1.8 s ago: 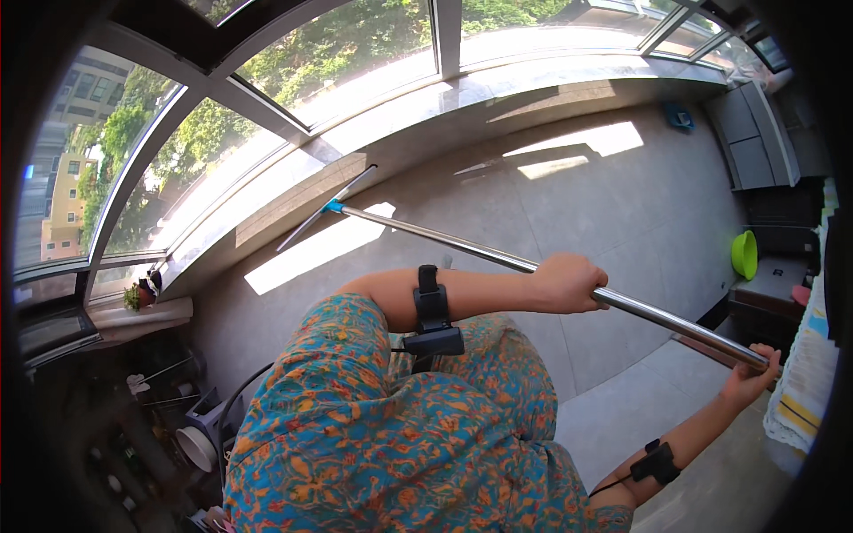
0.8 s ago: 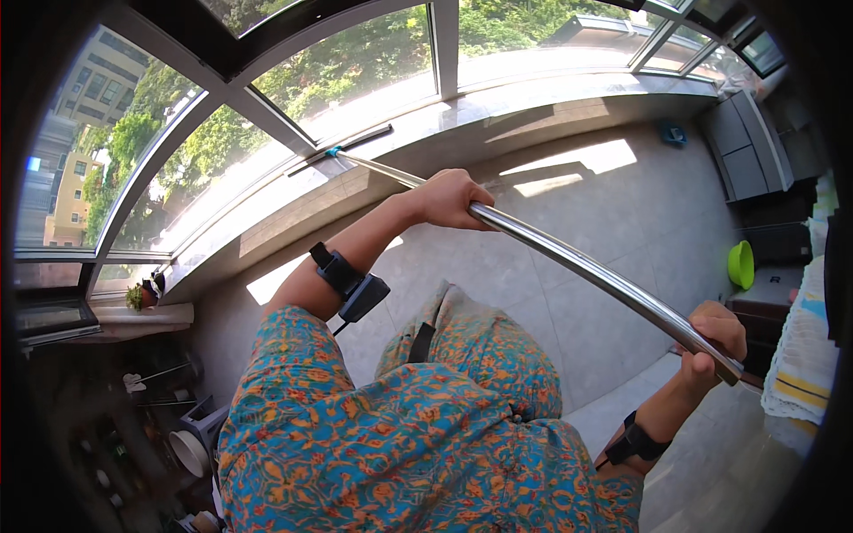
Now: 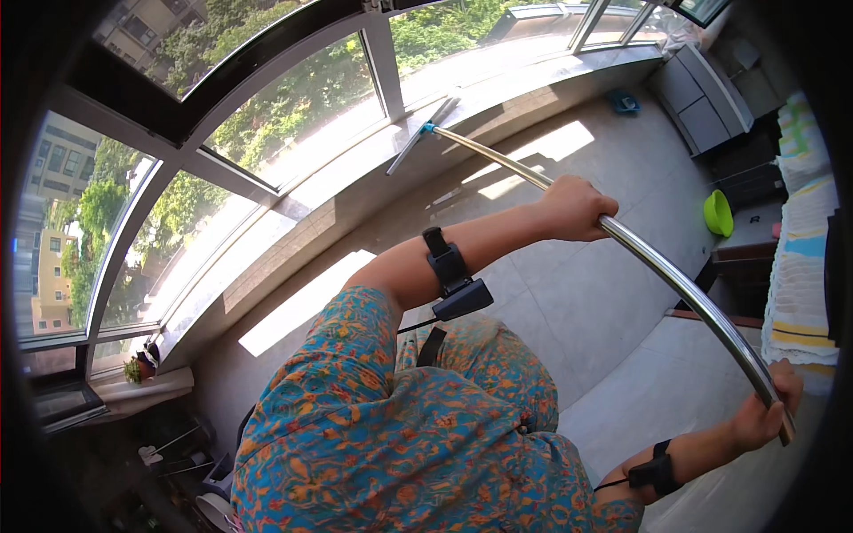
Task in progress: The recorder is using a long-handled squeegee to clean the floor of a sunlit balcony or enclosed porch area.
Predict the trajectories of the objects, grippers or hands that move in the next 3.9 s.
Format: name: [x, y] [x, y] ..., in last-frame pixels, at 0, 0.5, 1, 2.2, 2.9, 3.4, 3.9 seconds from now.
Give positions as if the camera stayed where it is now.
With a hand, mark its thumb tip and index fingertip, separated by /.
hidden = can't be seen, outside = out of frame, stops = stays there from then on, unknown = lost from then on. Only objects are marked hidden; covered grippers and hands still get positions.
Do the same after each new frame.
long-handled metal squeegee: [536, 179] [623, 221] [629, 267] [643, 198] [574, 290] [603, 298] [552, 332]
left hand: [609, 233]/[595, 222] [622, 224]/[602, 211] [629, 263]/[607, 250] [628, 199]/[625, 192] [547, 290]/[552, 284] [587, 290]/[589, 285] [522, 323]/[517, 318]
right hand: [780, 407]/[776, 387] [765, 401]/[760, 375] [752, 432]/[748, 411] [734, 340]/[732, 323] [653, 349]/[653, 343] [632, 374]/[638, 358] [630, 374]/[623, 372]

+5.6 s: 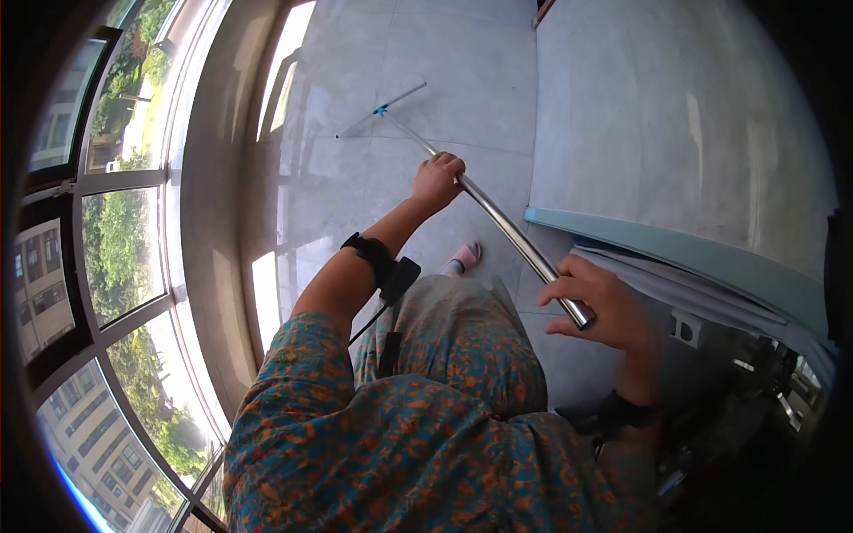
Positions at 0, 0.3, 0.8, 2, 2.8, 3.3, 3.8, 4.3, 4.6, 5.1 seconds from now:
long-handled metal squeegee: [471, 188] [529, 213] [510, 172] [600, 289] [554, 157] [537, 88] [567, 69] [535, 30] [553, 43] [547, 55]
left hand: [454, 182]/[452, 172] [553, 262]/[551, 253] [517, 217]/[521, 208] [563, 272]/[572, 266] [517, 133]/[525, 132] [513, 97]/[520, 96] [539, 94]/[547, 92] [508, 45]/[513, 42] [571, 101]/[574, 98] [527, 75]/[527, 74]
right hand: [545, 338]/[544, 300] [668, 387]/[654, 370] [585, 320]/[585, 290] [634, 398]/[660, 391] [577, 120]/[608, 107] [567, 115]/[596, 104] [595, 37]/[621, 41] [618, 72]/[616, 68] [695, 145]/[688, 134] [606, 79]/[608, 67]

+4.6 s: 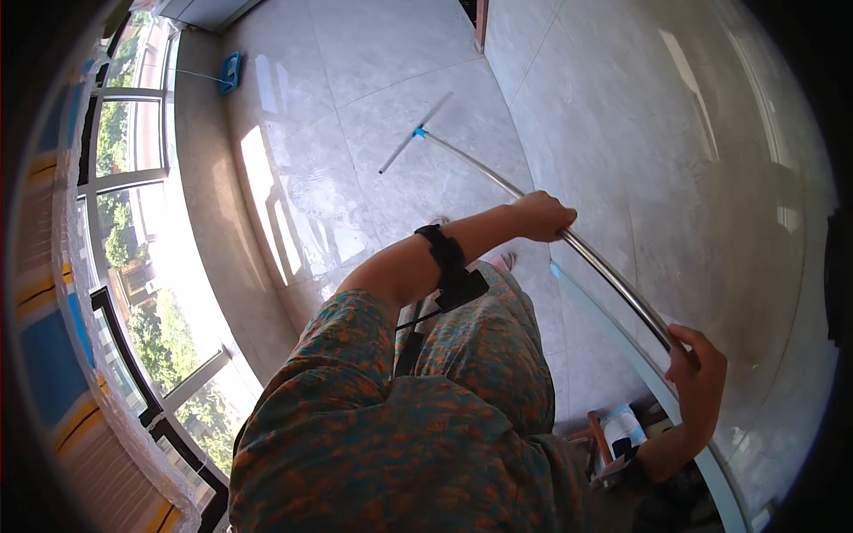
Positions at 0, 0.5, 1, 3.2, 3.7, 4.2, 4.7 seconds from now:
long-handled metal squeegee: [513, 191] [512, 193] [519, 145] [502, 151] [504, 158] [488, 108] [405, 53]
left hand: [555, 233]/[557, 224] [501, 192]/[501, 189] [512, 151]/[519, 147] [490, 174]/[503, 168] [502, 167]/[506, 161] [521, 159]/[522, 156] [407, 79]/[400, 74]
right hand: [671, 358]/[671, 331] [577, 288]/[580, 255] [651, 271]/[671, 253] [595, 189]/[632, 154] [634, 293]/[627, 255] [593, 244]/[601, 217] [480, 41]/[471, 25]

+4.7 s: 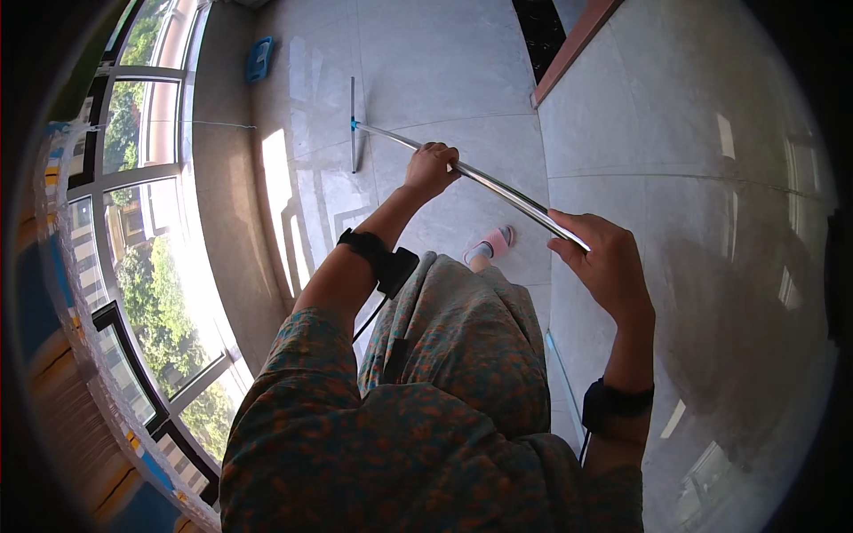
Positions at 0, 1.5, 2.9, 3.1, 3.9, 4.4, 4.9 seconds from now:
long-handled metal squeegee: [467, 171] [328, 61] [307, 43] [313, 144] [296, 140] [311, 1] [309, 107]
left hand: [458, 173]/[452, 165] [360, 83]/[352, 87] [334, 66]/[330, 71] [337, 169]/[333, 175] [308, 156]/[296, 159] [334, 8]/[323, 19] [332, 135]/[324, 134]
right hand: [559, 240]/[558, 210] outside outside [306, 57]/[307, 68] [300, 93]/[297, 97] outside [325, 35]/[322, 43]

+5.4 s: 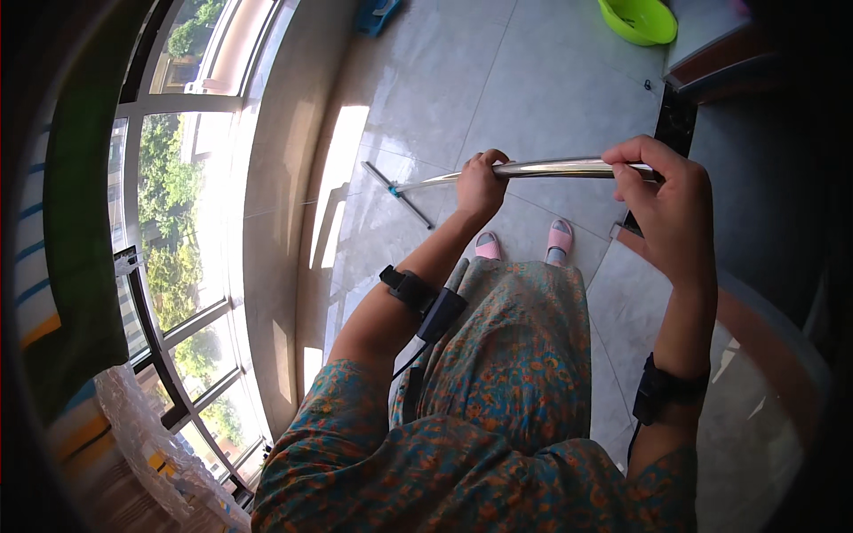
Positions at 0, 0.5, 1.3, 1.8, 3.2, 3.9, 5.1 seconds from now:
long-handled metal squeegee: [512, 169] [522, 152] [343, 289] [414, 204] [646, 38] [452, 43] outside
left hand: [503, 171]/[501, 163] [531, 147]/[524, 139] [364, 285]/[353, 277] [406, 204]/[397, 199] [615, 48]/[616, 42] [431, 70]/[424, 65] [595, 1]/outside
right hand: [622, 165]/[617, 161] [642, 218]/[630, 197] [367, 286]/[369, 284] [458, 215]/[457, 213] [742, 63]/[739, 58] [508, 12]/[501, 8] unknown

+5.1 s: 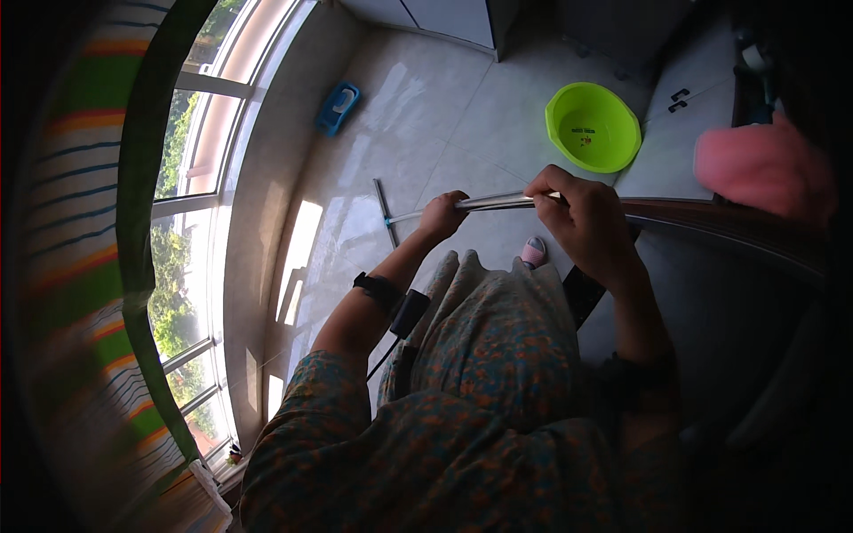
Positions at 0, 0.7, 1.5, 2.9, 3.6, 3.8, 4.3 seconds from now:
long-handled metal squeegee: [475, 204] [555, 99] [384, 301] [436, 377] [450, 338] [451, 322] [500, 283]
left hand: [465, 208]/[463, 196] [560, 112]/[551, 97] [399, 296]/[393, 295] [438, 359]/[437, 361] [456, 280]/[437, 280] [459, 254]/[444, 257] [504, 251]/[488, 253]
right hand: [537, 197]/[543, 197] [703, 74]/[693, 68] [379, 269]/[383, 268] [453, 364]/[435, 359] [462, 249]/[436, 260] [475, 215]/[444, 229] [516, 212]/[492, 224]

